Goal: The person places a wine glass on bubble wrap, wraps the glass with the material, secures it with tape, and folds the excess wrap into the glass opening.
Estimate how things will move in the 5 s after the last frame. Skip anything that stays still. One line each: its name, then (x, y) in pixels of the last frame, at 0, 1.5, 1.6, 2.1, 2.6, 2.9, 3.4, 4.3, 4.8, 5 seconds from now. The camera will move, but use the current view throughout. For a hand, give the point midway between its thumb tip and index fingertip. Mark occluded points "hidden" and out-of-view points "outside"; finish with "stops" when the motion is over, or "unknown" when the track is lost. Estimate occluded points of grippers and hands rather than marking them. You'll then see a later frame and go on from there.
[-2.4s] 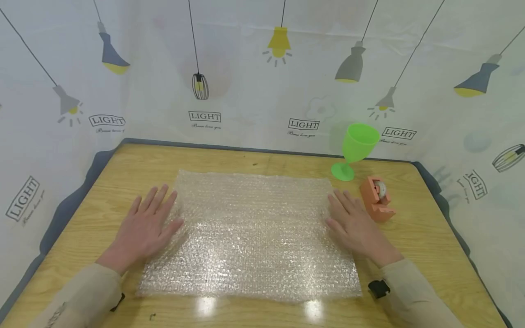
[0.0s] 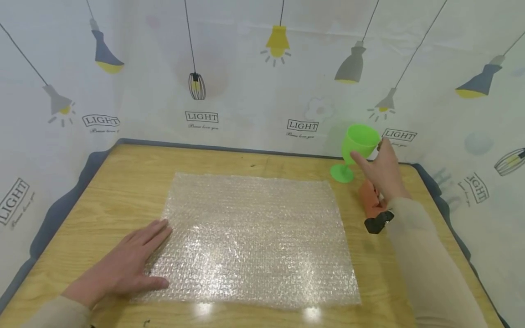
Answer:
green plastic wine glass: (355, 151) (360, 153) (361, 153) (359, 157) (353, 162) (349, 167) (342, 171) (328, 174) (317, 177) (312, 178)
right hand: (359, 145) (367, 145) (368, 146) (366, 150) (359, 155) (354, 160) (346, 164) (333, 167) (320, 170) (314, 171)

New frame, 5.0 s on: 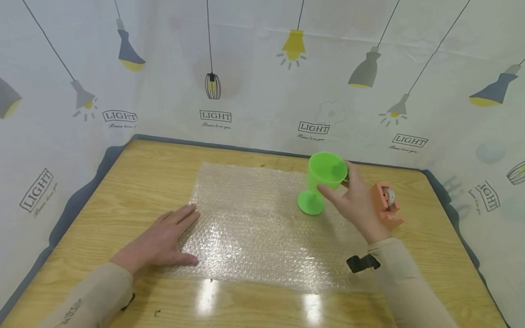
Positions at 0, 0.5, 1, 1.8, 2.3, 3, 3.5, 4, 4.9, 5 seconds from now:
green plastic wine glass: (322, 179) (309, 182) (299, 184) (284, 188) (278, 189) (266, 194) (256, 197) (244, 203) (226, 212) (223, 213)
right hand: (325, 173) (312, 177) (301, 179) (287, 181) (280, 183) (268, 187) (258, 189) (248, 194) (229, 204) (227, 205)

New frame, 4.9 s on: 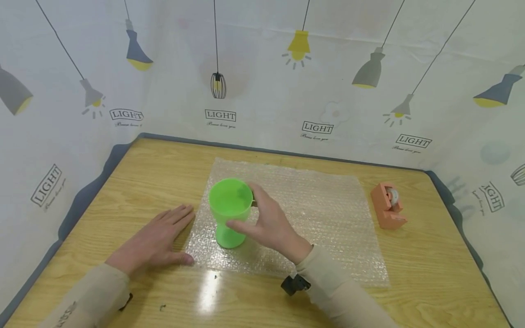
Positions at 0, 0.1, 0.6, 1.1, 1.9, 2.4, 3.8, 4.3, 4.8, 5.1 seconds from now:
green plastic wine glass: (231, 210) (228, 210) (221, 215) (214, 219) (219, 215) (223, 210) (220, 213) (219, 216) stops
left hand: (199, 231) (199, 231) (199, 231) (201, 223) (200, 203) (202, 203) stops

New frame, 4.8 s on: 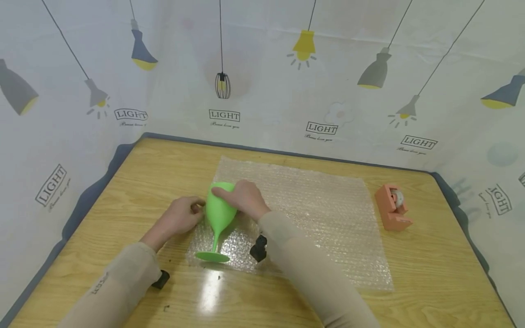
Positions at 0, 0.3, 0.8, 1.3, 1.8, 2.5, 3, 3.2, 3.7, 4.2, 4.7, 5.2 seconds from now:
green plastic wine glass: (219, 217) (221, 217) (224, 217) (229, 218) (234, 218) (240, 219) (245, 219) (246, 219) (249, 220) (253, 220) stops
clear bubble wrap sheet: (290, 220) (291, 220) (291, 220) (294, 220) (296, 220) (297, 220) (299, 220) stops
left hand: (208, 207) (209, 205) (213, 202) (216, 200) (223, 201) (231, 201) (239, 200) (241, 201) (245, 202) (250, 204) (258, 201) (259, 196)
right hand: (225, 195) (226, 196) (230, 196) (238, 194) (246, 195) (254, 196) (261, 197) (262, 197) (259, 201) (263, 203) stops

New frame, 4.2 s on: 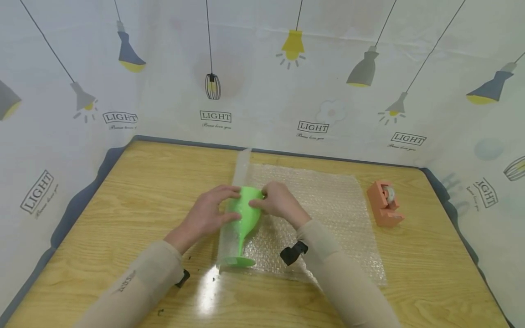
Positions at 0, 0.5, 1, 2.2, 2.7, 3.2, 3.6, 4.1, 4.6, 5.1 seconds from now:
green plastic wine glass: (246, 220) (249, 221) (250, 221) (244, 223) (249, 224) (252, 224) (253, 224) (258, 225) stops
left hand: (243, 204) (251, 201) (252, 196) (243, 196) (250, 197) (256, 198) (260, 199) (265, 200) (258, 197) (251, 198)
right hand: (256, 203) (256, 204) (258, 205) (255, 206) (262, 202) (267, 201) (266, 205) stops

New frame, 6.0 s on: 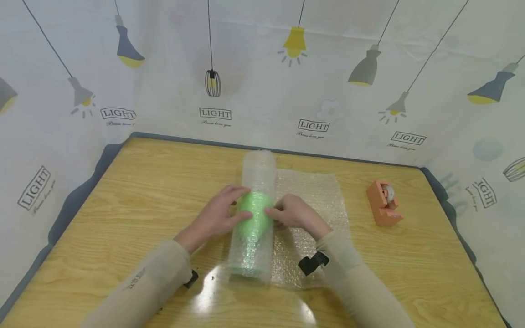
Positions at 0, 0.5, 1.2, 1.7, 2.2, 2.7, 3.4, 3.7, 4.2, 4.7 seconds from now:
green plastic wine glass: (253, 227) (256, 228) (259, 229) (263, 230) (264, 229) (265, 229) (269, 230) (270, 230) (273, 230) (276, 230)
clear bubble wrap sheet: (277, 225) (278, 225) (279, 226) (281, 226) (282, 225) (283, 225) (284, 225) stops
left hand: (253, 199) (257, 200) (263, 201) (269, 202) (260, 201) (261, 203) (268, 204) (270, 204) (277, 205) (281, 206)
right hand: (269, 213) (272, 212) (272, 206) (273, 202) (277, 204) (279, 203) (284, 206) (286, 206) stops

